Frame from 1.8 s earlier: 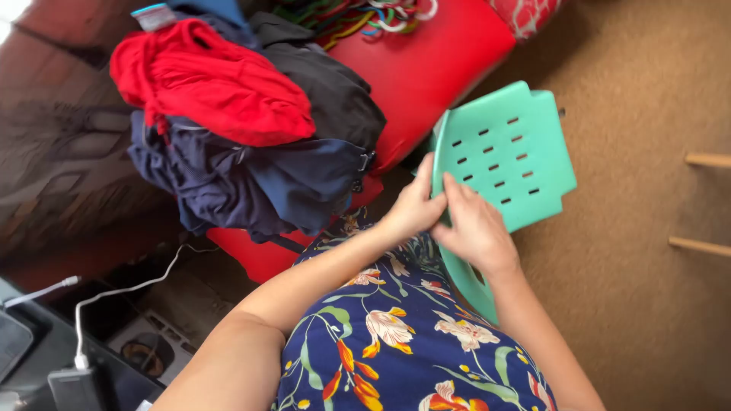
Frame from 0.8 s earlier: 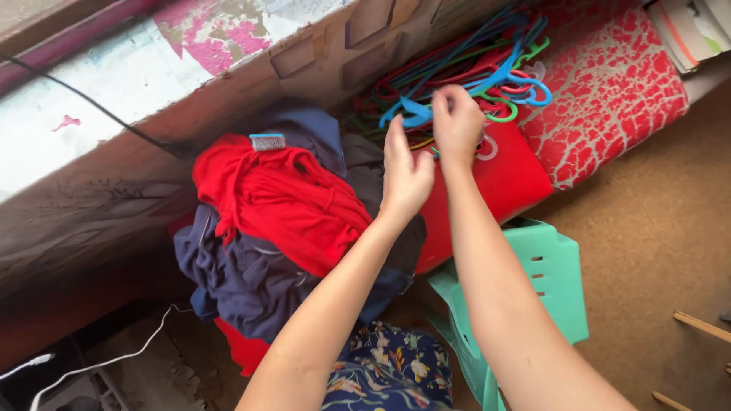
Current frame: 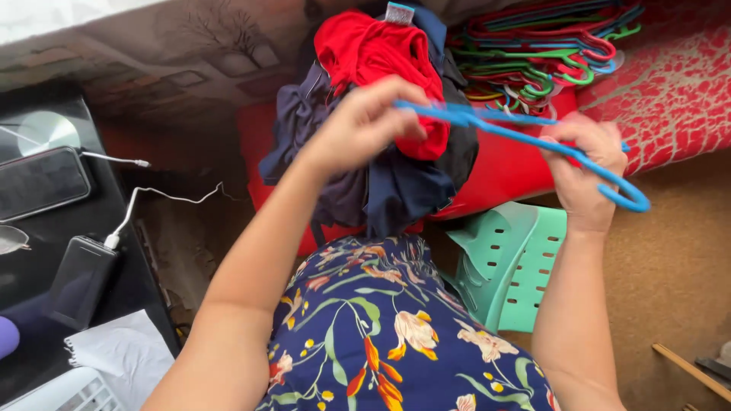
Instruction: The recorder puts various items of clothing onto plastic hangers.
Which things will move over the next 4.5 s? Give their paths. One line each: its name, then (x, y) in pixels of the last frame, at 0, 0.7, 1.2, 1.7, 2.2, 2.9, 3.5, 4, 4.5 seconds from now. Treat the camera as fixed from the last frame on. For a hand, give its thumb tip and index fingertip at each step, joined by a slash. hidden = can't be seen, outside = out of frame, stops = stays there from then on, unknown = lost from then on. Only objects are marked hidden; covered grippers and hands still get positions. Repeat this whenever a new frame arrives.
blue plastic hanger: (520, 131) (508, 106) (563, 96) (540, 108) (557, 113) (490, 61) (533, 117) (443, 129) (414, 88)
red garment: (383, 63) (468, 63) (479, 80) (490, 96) stops
navy tank top with white trim: hidden (460, 87) (488, 62) (441, 106) (399, 95) (387, 122) (403, 119) (349, 131) (385, 140)
left hand: (411, 119)/(422, 107) (421, 113)/(394, 28) outside outside (290, 16)/(294, 3) (321, 96)/(340, 59) (334, 34)/(324, 5) (275, 59)/outside (345, 97)/(342, 82)
right hand: (535, 145)/(553, 136) (532, 88)/(518, 87) (551, 72)/(555, 76) (512, 126)/(520, 117) (526, 122)/(535, 123) (462, 90)/(477, 82) (512, 137)/(524, 119) (485, 133)/(479, 105) (381, 83)/(401, 78)

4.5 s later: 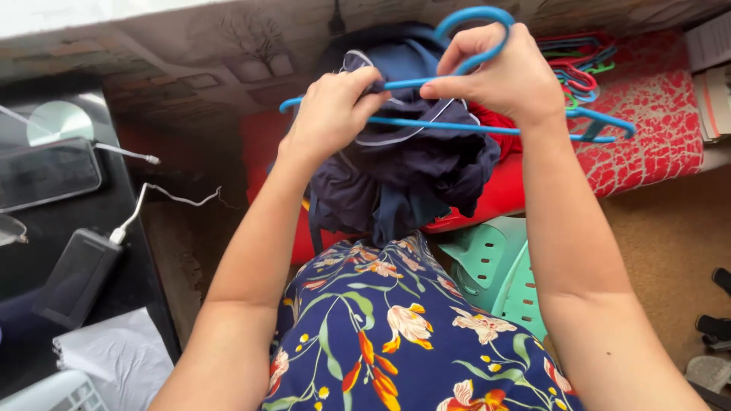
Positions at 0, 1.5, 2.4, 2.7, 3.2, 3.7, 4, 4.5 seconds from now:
blue plastic hanger: (457, 103) (418, 61) (421, 77) (424, 76) (476, 63) (646, 115) (721, 164) (714, 191)
navy tank top with white trim: (423, 148) (395, 148) (440, 147) (451, 136) (454, 137) (561, 178) (546, 211) (582, 213)
left hand: (390, 106)/(387, 92) (337, 84)/(328, 79) (360, 80)/(350, 74) (368, 82)/(361, 72) (415, 54)/(407, 41) (537, 184)/(536, 164) (523, 153)/(539, 180) (533, 191)/(537, 162)
right hand: (430, 96)/(447, 93) (452, 161)/(458, 150) (551, 124)/(560, 83) (566, 125)/(582, 95) (562, 111)/(576, 88) (691, 195)/(708, 191) (701, 252)/(721, 249) (698, 266)/(714, 256)

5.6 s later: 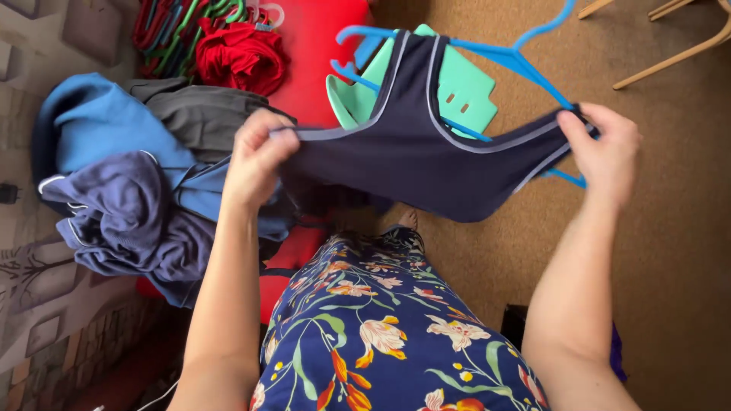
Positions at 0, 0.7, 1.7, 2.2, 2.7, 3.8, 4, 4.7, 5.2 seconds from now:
blue plastic hanger: (491, 69) (327, 53) stops
navy tank top with white trim: (417, 160) (384, 161) (415, 174) (407, 166) (415, 163) (391, 163) stops
navy tank top with white trim: (126, 211) (126, 211) (126, 211) (126, 211) (126, 211) (203, 65) (233, 70) (233, 83) (233, 124)
red plastic hanger: hidden hidden hidden hidden hidden hidden outside outside (172, 93)
left hand: (293, 139)/(287, 136) (359, 99)/(338, 97) (358, 88)/(360, 74) (340, 116)/(343, 125) (381, 134)/(357, 130) (100, 4)/outside outside (104, 7)/outside (126, 160)/(131, 129)
right hand: (564, 118)/(576, 107) (440, 162)/(458, 174) (489, 158)/(489, 146) (514, 187)/(513, 183) (429, 182)/(425, 163) (187, 28)/(175, 14) outside outside (166, 77)/(142, 40)

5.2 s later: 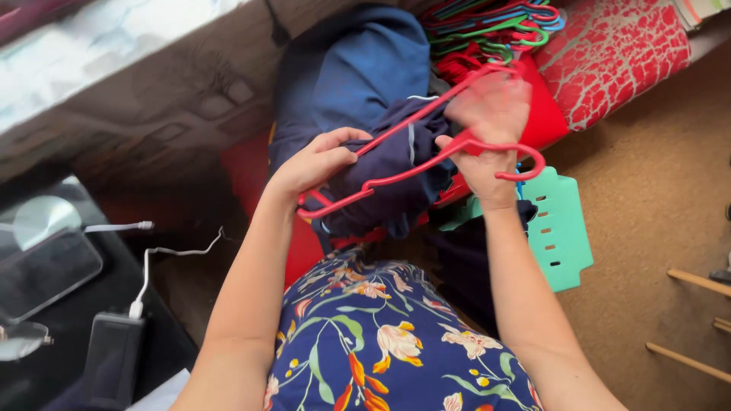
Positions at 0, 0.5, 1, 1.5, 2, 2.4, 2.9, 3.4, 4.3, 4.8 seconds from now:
navy tank top with white trim: (388, 166) (354, 170) (399, 188) (455, 205) (424, 184) (448, 191) (458, 231) (447, 209) (434, 208) (442, 218)
red plastic hanger: (428, 148) (434, 136) (467, 156) (555, 203) (571, 219) (523, 207) (574, 223) (554, 234) (540, 273) (507, 228)
left hand: (349, 157)/(367, 140) (324, 194)/(324, 180) (435, 234)/(413, 204) (446, 191)/(441, 169) (371, 124)/(387, 127) (488, 224)/(495, 189) (472, 275)/(473, 269) (457, 158)/(462, 158) (403, 135)/(397, 94) (479, 203)/(478, 190)
right hand: (439, 140)/(453, 115) (409, 154)/(418, 143) (460, 180)/(463, 176) (524, 217)/(532, 206) (543, 227)/(544, 215) (517, 205)/(509, 191) (558, 223)/(561, 220) (532, 239)/(550, 230) (570, 299)/(563, 284) (513, 236)/(521, 231)

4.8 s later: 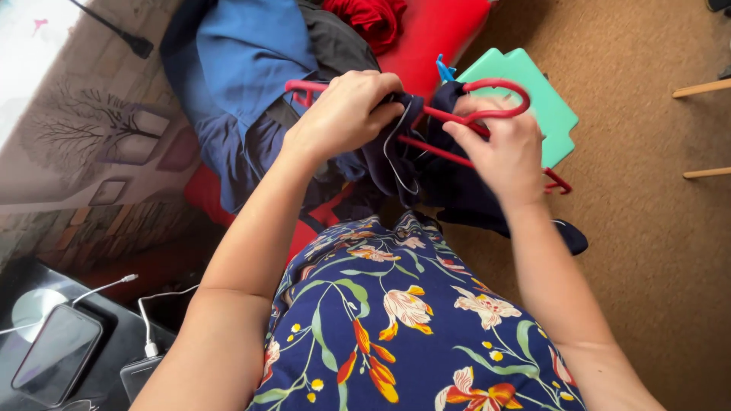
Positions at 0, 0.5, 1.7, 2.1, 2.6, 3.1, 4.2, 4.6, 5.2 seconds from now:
navy tank top with white trim: (394, 143) (370, 147) (392, 158) (458, 205) (479, 183) (494, 174) (470, 136) (470, 142) (478, 134)
red plastic hanger: (440, 126) (406, 104) (362, 112) (480, 142) (531, 142) (578, 133) (510, 105) stops
left hand: (399, 110)/(394, 96) (358, 92)/(353, 77) (320, 70)/(305, 90) (408, 133)/(416, 117) (443, 91)/(426, 64) (404, 174)/(403, 162) (446, 46)/(431, 38) (434, 44)/(422, 37) (453, 76)/(451, 56)
right hand: (445, 132)/(453, 123) (386, 205)/(394, 190) (435, 149)/(439, 111) (555, 198)/(557, 180) (583, 215)/(593, 204) (647, 198)/(650, 195) (562, 165)/(573, 177) (584, 178)/(588, 177) (508, 152)/(507, 144)

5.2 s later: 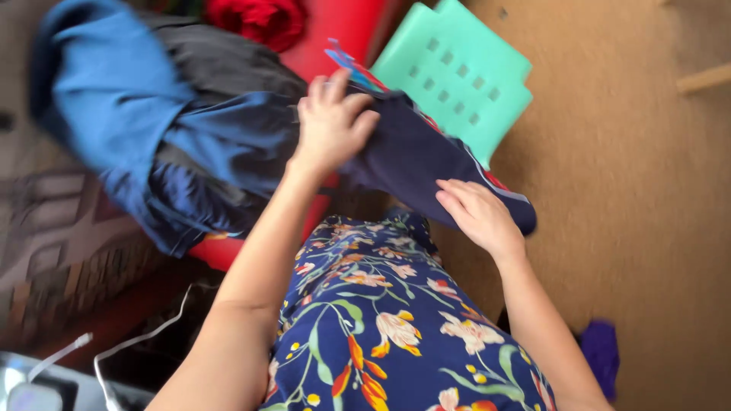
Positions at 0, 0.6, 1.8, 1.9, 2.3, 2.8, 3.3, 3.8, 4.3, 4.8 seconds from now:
navy tank top with white trim: (423, 160) (400, 181) stops
red plastic hanger: hidden hidden outside outside outside outside (198, 175) (254, 149) outside outside
blue garment with buckles: (154, 103) (208, 82) (266, 121) (264, 119) (254, 123) (260, 136) (238, 205) (232, 202) (237, 129) (240, 128)
dark gray garment: (223, 63) (223, 63) (223, 63) (223, 63) (223, 63) (223, 63) (223, 63) (223, 63) (156, 33) (143, 37)
left hand: (372, 120)/(366, 97) (194, 126)/(182, 108) (213, 30)/outside (209, 28)/outside (204, 31)/outside (194, 66)/(150, 51) (213, 223)/(218, 184) (152, 200)/(152, 191) (220, 170)/(175, 140) (181, 131)/(159, 121)
right hand: (442, 197)/(443, 184) (274, 162)/(254, 94) outside outside outside (203, 27)/(204, 15) (212, 113)/(134, 47) (248, 83)/(276, 79) (229, 11)/(235, 12) outside

